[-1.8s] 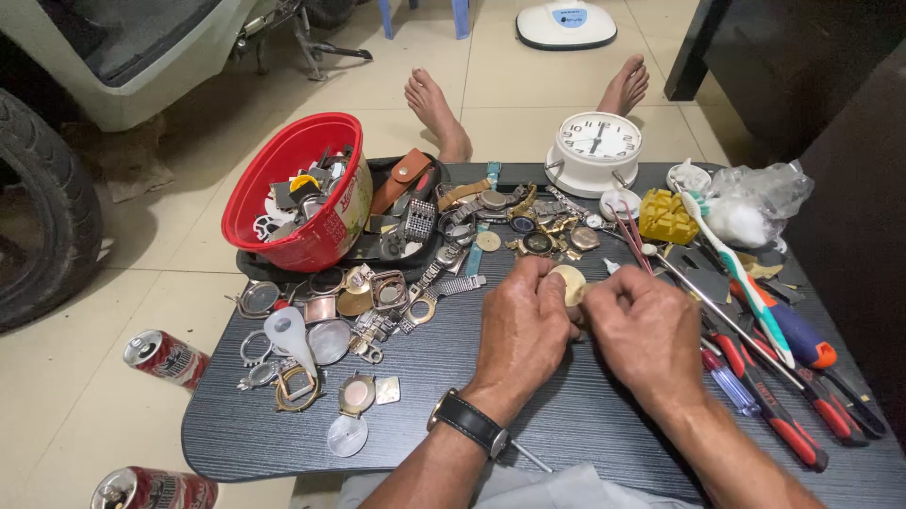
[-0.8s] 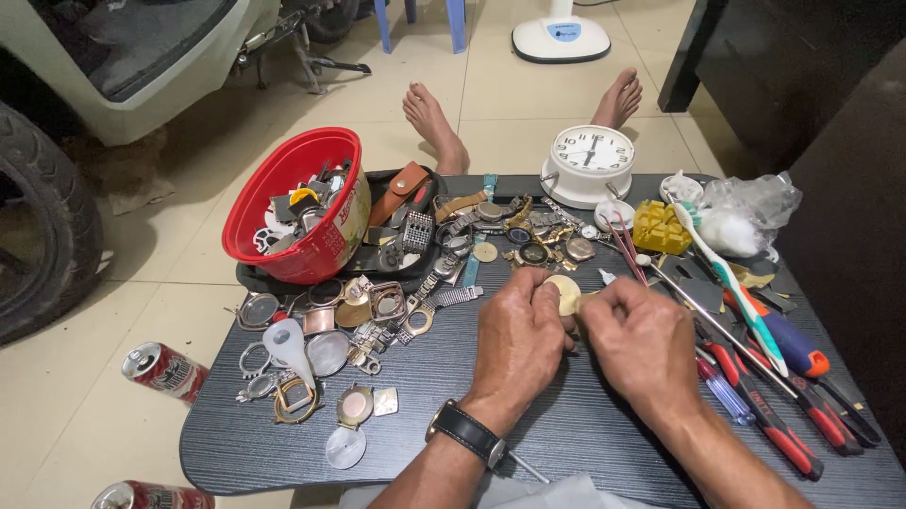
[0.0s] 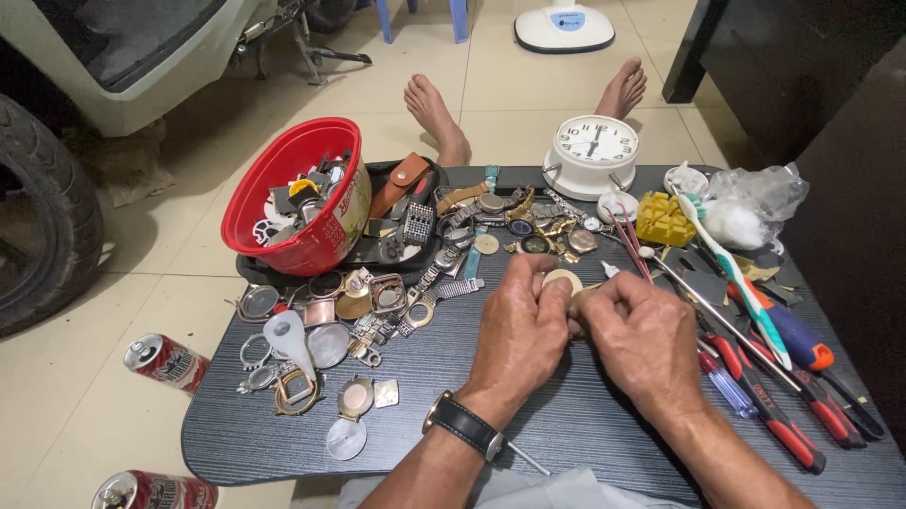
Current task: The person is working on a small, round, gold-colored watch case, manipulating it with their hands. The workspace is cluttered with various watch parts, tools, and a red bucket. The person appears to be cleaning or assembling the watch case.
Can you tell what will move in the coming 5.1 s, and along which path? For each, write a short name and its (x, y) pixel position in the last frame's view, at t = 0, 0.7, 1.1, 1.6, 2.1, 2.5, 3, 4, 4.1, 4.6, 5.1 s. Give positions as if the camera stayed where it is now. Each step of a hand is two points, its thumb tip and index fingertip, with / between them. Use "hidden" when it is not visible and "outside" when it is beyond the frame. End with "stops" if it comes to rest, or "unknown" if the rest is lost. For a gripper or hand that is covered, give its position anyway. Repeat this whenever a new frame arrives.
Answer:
left hand: (555, 283)/(559, 266) (552, 282)/(566, 274) (556, 282)/(568, 276) (552, 280)/(563, 275) (549, 281)/(563, 274) (553, 285)/(562, 276) (553, 281)/(556, 274) (543, 281)/(553, 283) (555, 296)/(558, 292) (539, 291)/(552, 264) (550, 292)/(553, 273)
right hand: (586, 301)/(590, 319) (583, 308)/(588, 326) (590, 300)/(592, 317) (592, 298)/(592, 315) (588, 299)/(590, 315) (591, 306)/(594, 327) (598, 298)/(598, 320) (587, 308)/(589, 324) (588, 301)/(590, 319) (580, 308)/(585, 322) (582, 317)/(588, 337)

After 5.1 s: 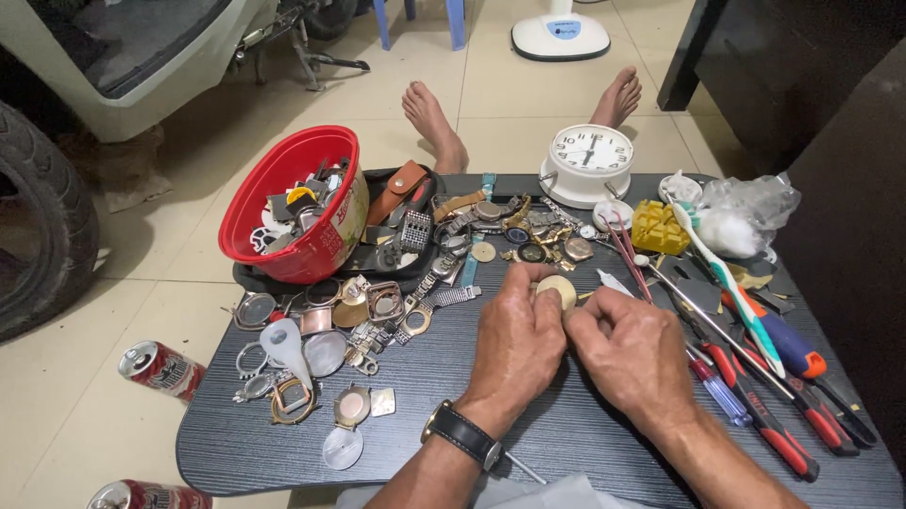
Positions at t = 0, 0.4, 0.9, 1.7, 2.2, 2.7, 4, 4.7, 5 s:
left hand: (548, 297)/(551, 278) (547, 297)/(548, 275) (555, 299)/(557, 287) (548, 290)/(565, 279) (548, 290)/(566, 279) (549, 288)/(570, 279) (553, 294)/(572, 282) (549, 293)/(563, 283) (550, 292)/(564, 283)

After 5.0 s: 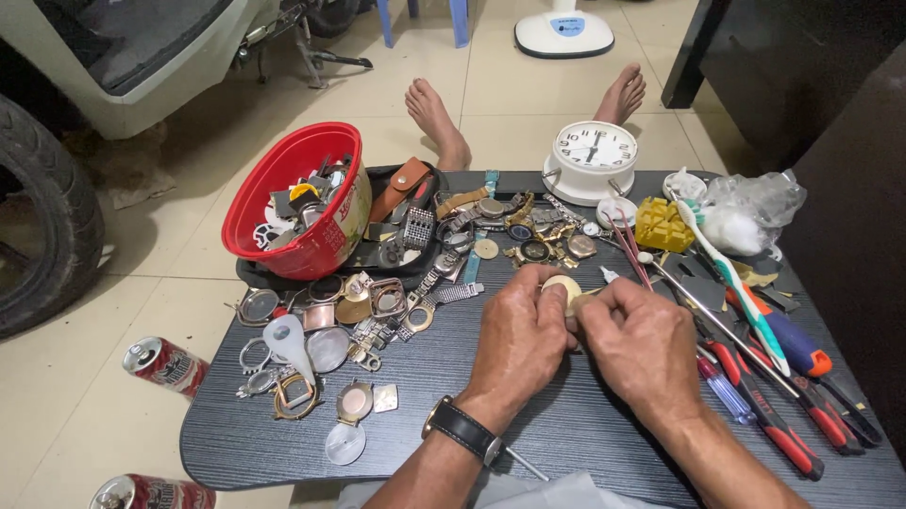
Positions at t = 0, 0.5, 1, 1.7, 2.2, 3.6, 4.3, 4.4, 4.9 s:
small folded piece of sandpaper: (582, 296) (579, 296) (578, 300) (580, 301) (577, 300) (579, 301) (573, 311) stops
left hand: (554, 289)/(567, 280) (555, 292)/(564, 275) (556, 296)/(560, 285) (552, 291)/(561, 279) (549, 292)/(561, 281) (555, 299)/(568, 299) stops

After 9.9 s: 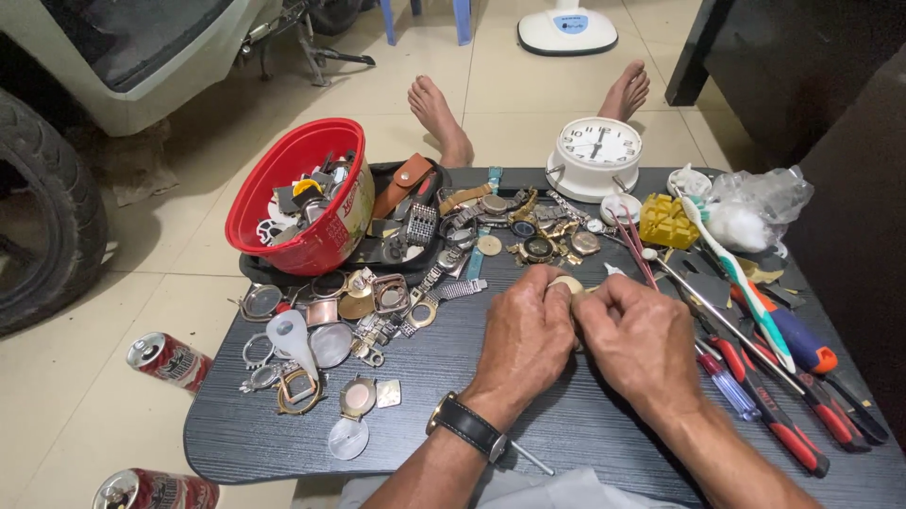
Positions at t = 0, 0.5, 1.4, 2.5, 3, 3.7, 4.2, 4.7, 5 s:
left hand: (558, 289)/(576, 289) (558, 288)/(573, 286) (558, 289)/(574, 286) (550, 288)/(557, 282) stops

